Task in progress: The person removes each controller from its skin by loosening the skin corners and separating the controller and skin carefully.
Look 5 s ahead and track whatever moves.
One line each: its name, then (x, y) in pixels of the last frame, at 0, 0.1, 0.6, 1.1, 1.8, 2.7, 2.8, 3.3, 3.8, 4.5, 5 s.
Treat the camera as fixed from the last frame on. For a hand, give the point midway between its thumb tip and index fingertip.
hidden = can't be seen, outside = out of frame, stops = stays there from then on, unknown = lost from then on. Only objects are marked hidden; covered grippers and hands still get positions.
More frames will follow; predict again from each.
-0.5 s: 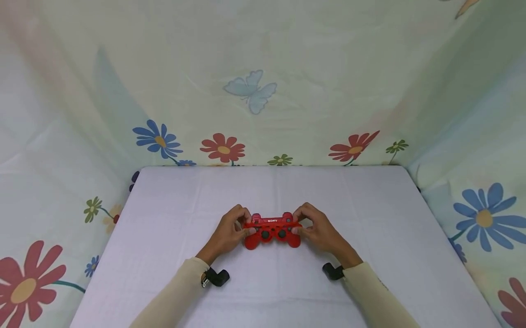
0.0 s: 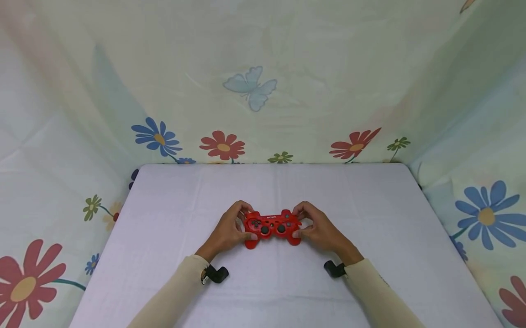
left hand: (266, 222) (266, 224) (265, 225) (265, 224) (264, 226) (266, 226) (269, 226) (276, 224) stops
right hand: (303, 224) (303, 224) (303, 224) (303, 223) (305, 224) (299, 223) (298, 223) (295, 221) (293, 217) (288, 223) (289, 223)

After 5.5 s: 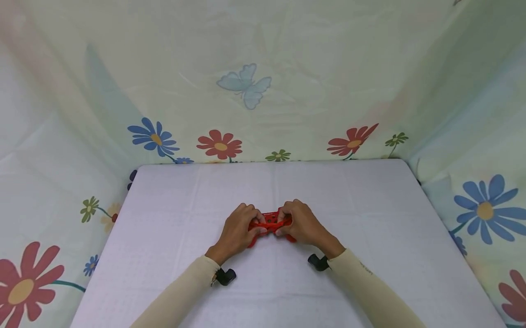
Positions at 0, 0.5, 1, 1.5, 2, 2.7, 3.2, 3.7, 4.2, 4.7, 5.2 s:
left hand: (276, 227) (276, 231) (275, 232) (271, 232) (260, 226) stops
right hand: (288, 230) (294, 229) (290, 234) (293, 227) (300, 226) (301, 228) (301, 226) (302, 226) (300, 221) (266, 210) (261, 215)

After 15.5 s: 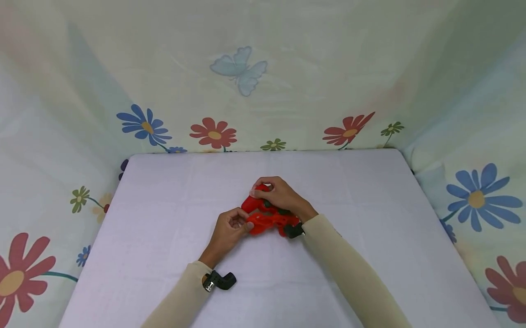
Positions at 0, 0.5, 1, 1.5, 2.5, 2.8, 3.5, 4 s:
left hand: (265, 222) (258, 215) (260, 208) (280, 198) (292, 208) (292, 210) (287, 208) (285, 206)
right hand: (264, 194) (254, 198) (269, 191) (298, 207) (302, 213) (303, 208) (300, 209) (299, 205)

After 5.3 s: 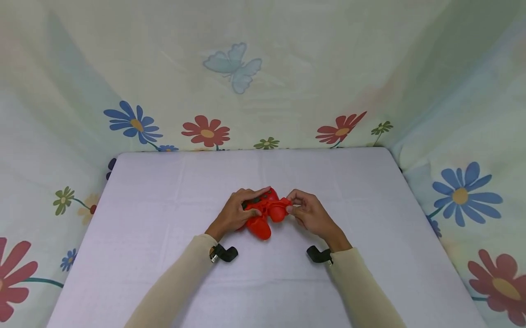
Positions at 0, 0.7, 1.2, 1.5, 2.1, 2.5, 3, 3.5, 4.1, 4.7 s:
red silicone controller skin: (267, 212) (274, 217) (277, 211) (277, 211) (278, 208) (271, 210) (274, 211) (305, 202) (330, 198) (327, 202)
left hand: (277, 201) (282, 205) (269, 204) (266, 220) (274, 214) (262, 209) (264, 210) (297, 199) (322, 195) (321, 198)
right hand: (296, 207) (300, 214) (313, 210) (311, 216) (310, 210) (305, 212) (309, 209) (343, 200) (367, 196) (362, 199)

